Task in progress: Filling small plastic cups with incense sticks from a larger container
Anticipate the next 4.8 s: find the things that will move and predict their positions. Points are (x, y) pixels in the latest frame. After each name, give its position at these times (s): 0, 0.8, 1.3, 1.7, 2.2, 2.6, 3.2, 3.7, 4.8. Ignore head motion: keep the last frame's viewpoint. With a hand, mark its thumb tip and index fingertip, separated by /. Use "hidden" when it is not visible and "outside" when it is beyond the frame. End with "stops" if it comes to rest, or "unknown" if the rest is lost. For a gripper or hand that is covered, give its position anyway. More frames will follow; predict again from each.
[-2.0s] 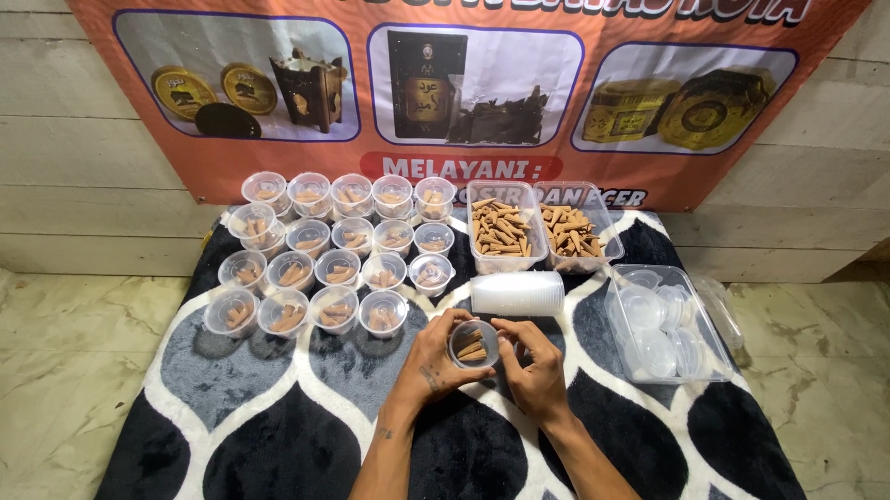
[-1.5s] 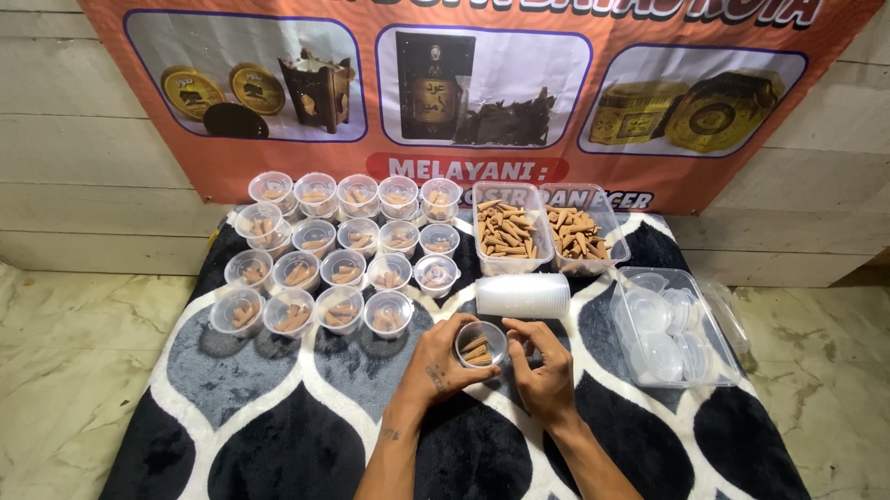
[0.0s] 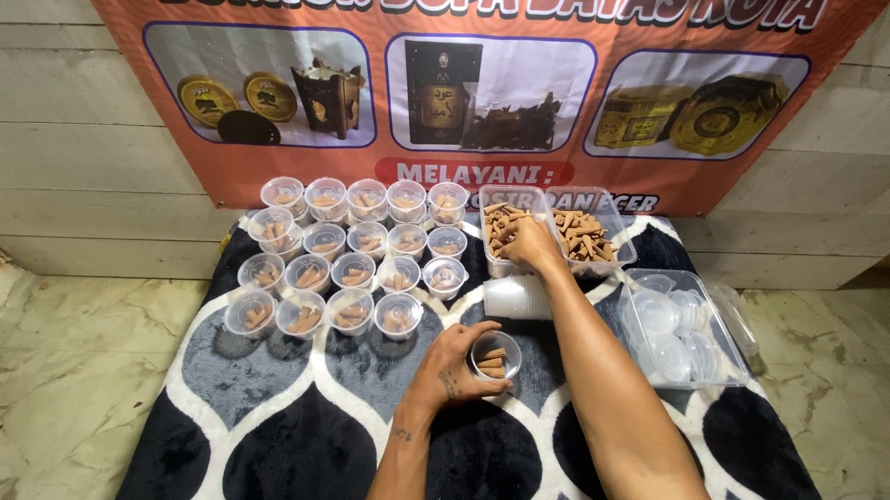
small clear plastic cup of incense cones: (495, 357) (491, 352) (482, 344) stops
brown incense cone: hidden (520, 212) (500, 310) (485, 331) (476, 335) hidden hidden hidden hidden
left hand: (503, 393)/(496, 329) (512, 386)/(497, 328) (509, 370)/(489, 318) (501, 360)/(485, 317) stops
right hand: (498, 256)/(493, 244) (523, 224)/(520, 207) (502, 322)/(498, 310) (500, 346)/(497, 326) (503, 341)/(498, 319) stops

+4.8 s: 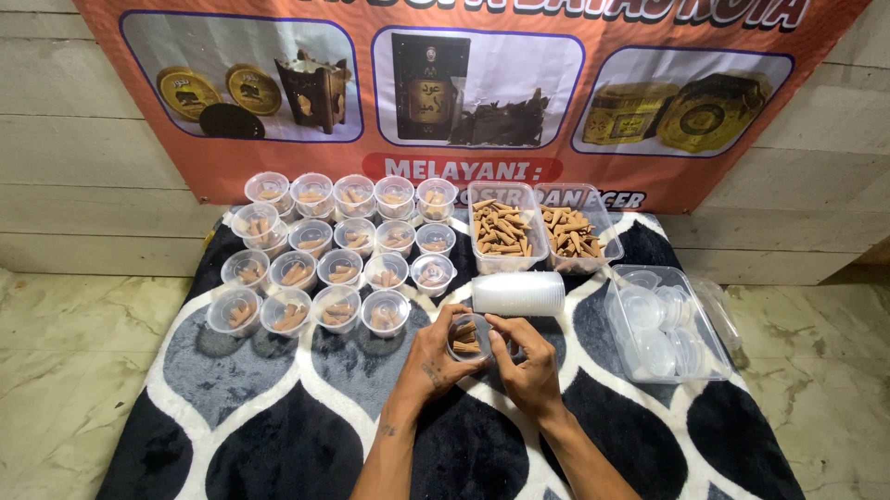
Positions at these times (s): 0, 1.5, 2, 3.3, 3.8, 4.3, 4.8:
small clear plastic cup of incense cones: (469, 339) (469, 338) (468, 337) (468, 337) (467, 337) (466, 339) (480, 354)
brown incense cone: hidden hidden (501, 210) (479, 286) (471, 326) (470, 342) hidden
left hand: (488, 358)/(474, 317) (490, 367)/(471, 315) (490, 367)/(471, 315) (492, 364)/(473, 313) (484, 358)/(472, 314) (485, 360)/(475, 315) (501, 391)/(485, 328)
right hand: (493, 335)/(486, 316) (500, 244)/(499, 241) (504, 251)/(506, 244) (484, 304)/(482, 287) (486, 344)/(483, 321) (482, 347)/(480, 322) (509, 331)/(506, 311)

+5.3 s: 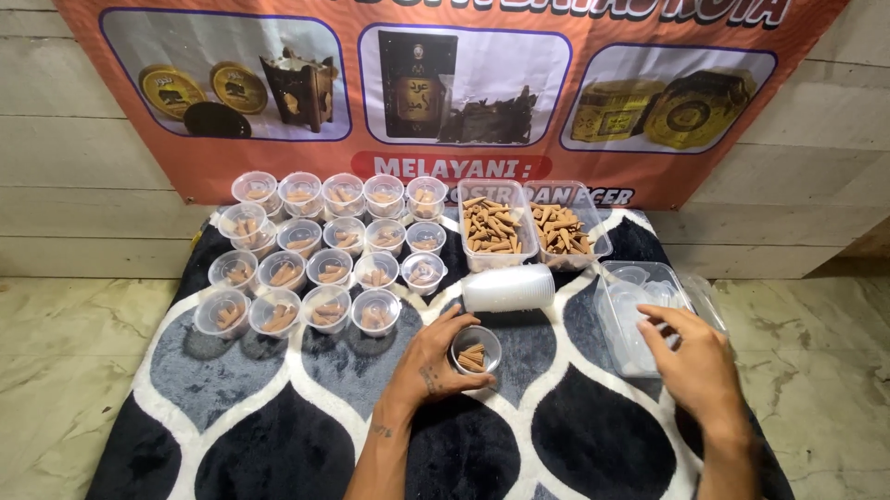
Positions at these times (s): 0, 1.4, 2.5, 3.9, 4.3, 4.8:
round clear plastic lid: hidden (668, 338) (476, 334) (464, 336) stops
right hand: (641, 325)/(636, 310) (654, 336)/(647, 330) (495, 326)/(496, 336) (482, 342)/(486, 366) (485, 342)/(492, 363) (486, 346)/(468, 312)

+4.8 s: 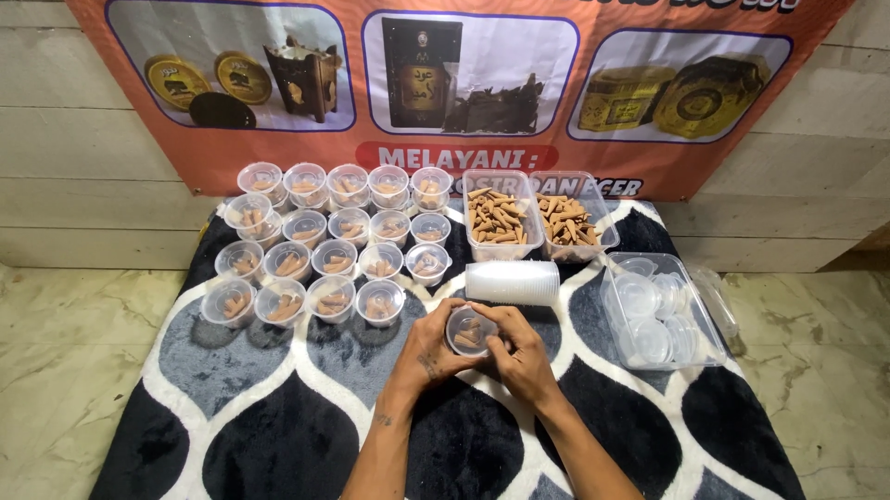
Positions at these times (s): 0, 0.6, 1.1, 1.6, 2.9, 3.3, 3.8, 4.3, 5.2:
left hand: (494, 361)/(473, 307) (485, 361)/(469, 308) (486, 357)/(471, 301) (469, 334)/(475, 299) (456, 312)/(466, 305) (458, 316)/(467, 305) (459, 317)/(467, 306) (462, 314)/(468, 311) (463, 305)/(456, 314)
right hand: (490, 338)/(472, 303) (469, 346)/(469, 308) (459, 354)/(472, 302) (459, 357)/(476, 302) (486, 326)/(472, 299) (484, 328)/(473, 299) (481, 325)/(472, 298) (474, 328)/(468, 301) (456, 354)/(465, 297)

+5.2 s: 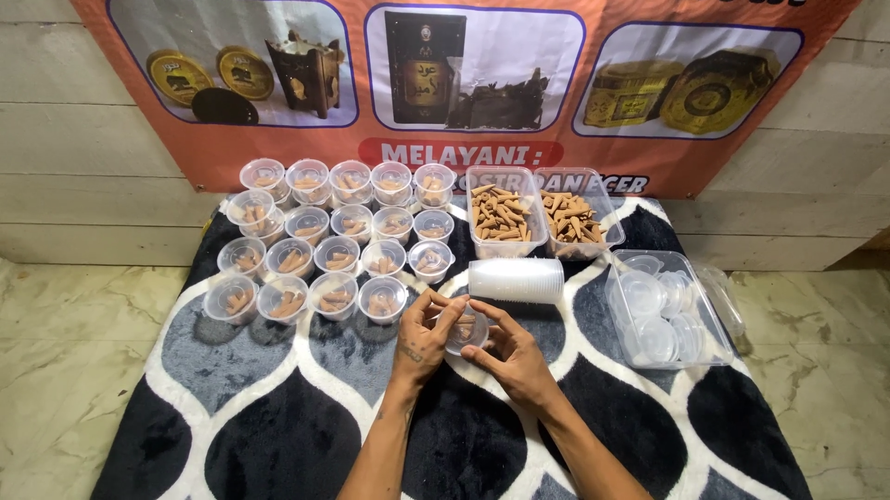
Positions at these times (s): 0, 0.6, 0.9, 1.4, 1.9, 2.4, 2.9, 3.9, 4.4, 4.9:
small clear plastic cup of incense cones: (466, 329) (469, 333) (469, 335) (468, 335) (471, 333) (488, 326) (474, 318) (370, 253) (311, 206) (305, 208)
round clear plastic lid: (466, 325) (469, 329) (469, 331) (468, 331) (471, 328) (488, 320) (474, 313) (370, 247) (311, 201) (305, 202)
left hand: (466, 302)/(459, 311) (469, 303)/(461, 314) (465, 303)/(461, 313) (469, 302)/(461, 312) (467, 307)/(464, 313) (507, 365)/(486, 298) (488, 340)/(480, 299) (393, 273)/(378, 242) (320, 223)/(313, 195) (311, 230)/(308, 215)
right hand: (459, 352)/(469, 294) (455, 355)/(469, 298) (454, 357)/(466, 305) (489, 323)/(468, 300) (493, 323)/(476, 300) (515, 314)/(496, 293) (517, 308)/(496, 290) (504, 312)/(487, 295) stops

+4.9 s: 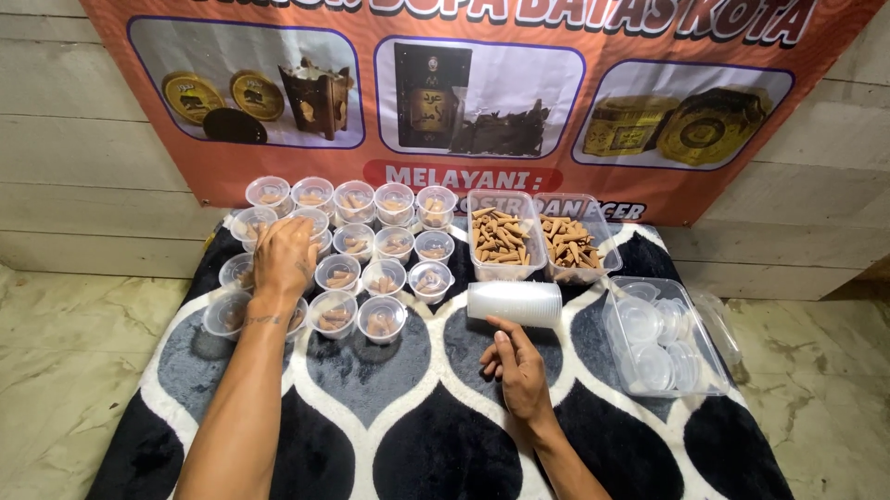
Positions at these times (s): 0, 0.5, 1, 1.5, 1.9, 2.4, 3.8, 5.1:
left hand: (314, 248)/(313, 234) (386, 240)/(385, 213) (484, 328)/(470, 297) (484, 345)/(472, 302) (489, 351)/(472, 302) (495, 363)/(477, 305) stops
right hand: (499, 335)/(485, 318) (499, 336)/(485, 318) (509, 333)/(492, 332) (543, 330)/(559, 309) (563, 324)/(557, 312) (565, 324)/(558, 316) (563, 325)/(559, 317) (563, 322)/(564, 323)

